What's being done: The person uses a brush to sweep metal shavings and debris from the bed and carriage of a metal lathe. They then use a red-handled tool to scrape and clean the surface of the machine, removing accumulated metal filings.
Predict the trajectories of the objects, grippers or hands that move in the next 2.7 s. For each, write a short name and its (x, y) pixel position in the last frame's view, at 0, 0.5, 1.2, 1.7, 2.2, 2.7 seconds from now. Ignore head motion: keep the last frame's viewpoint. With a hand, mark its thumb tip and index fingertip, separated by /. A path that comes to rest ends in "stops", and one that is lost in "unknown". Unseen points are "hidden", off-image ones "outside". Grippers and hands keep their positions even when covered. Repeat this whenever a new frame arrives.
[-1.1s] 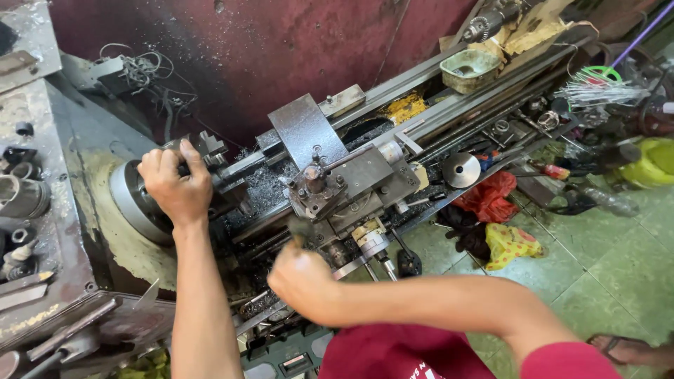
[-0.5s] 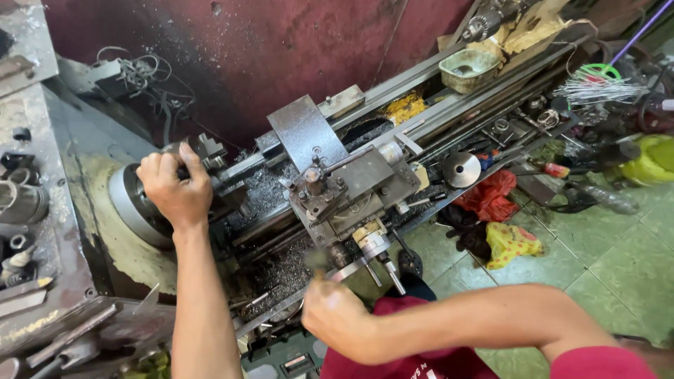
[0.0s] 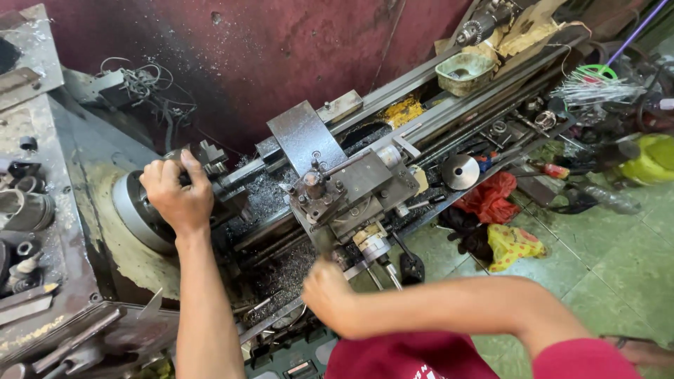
small red-handled brush: (325, 251) (297, 219) (319, 251) (337, 277) (325, 274) (280, 201)
right hand: (329, 293)/(334, 290) (292, 243)/(288, 234) (274, 216)/(279, 211) (363, 294)/(362, 294) (334, 281)/(322, 266) (279, 223)/(287, 230)

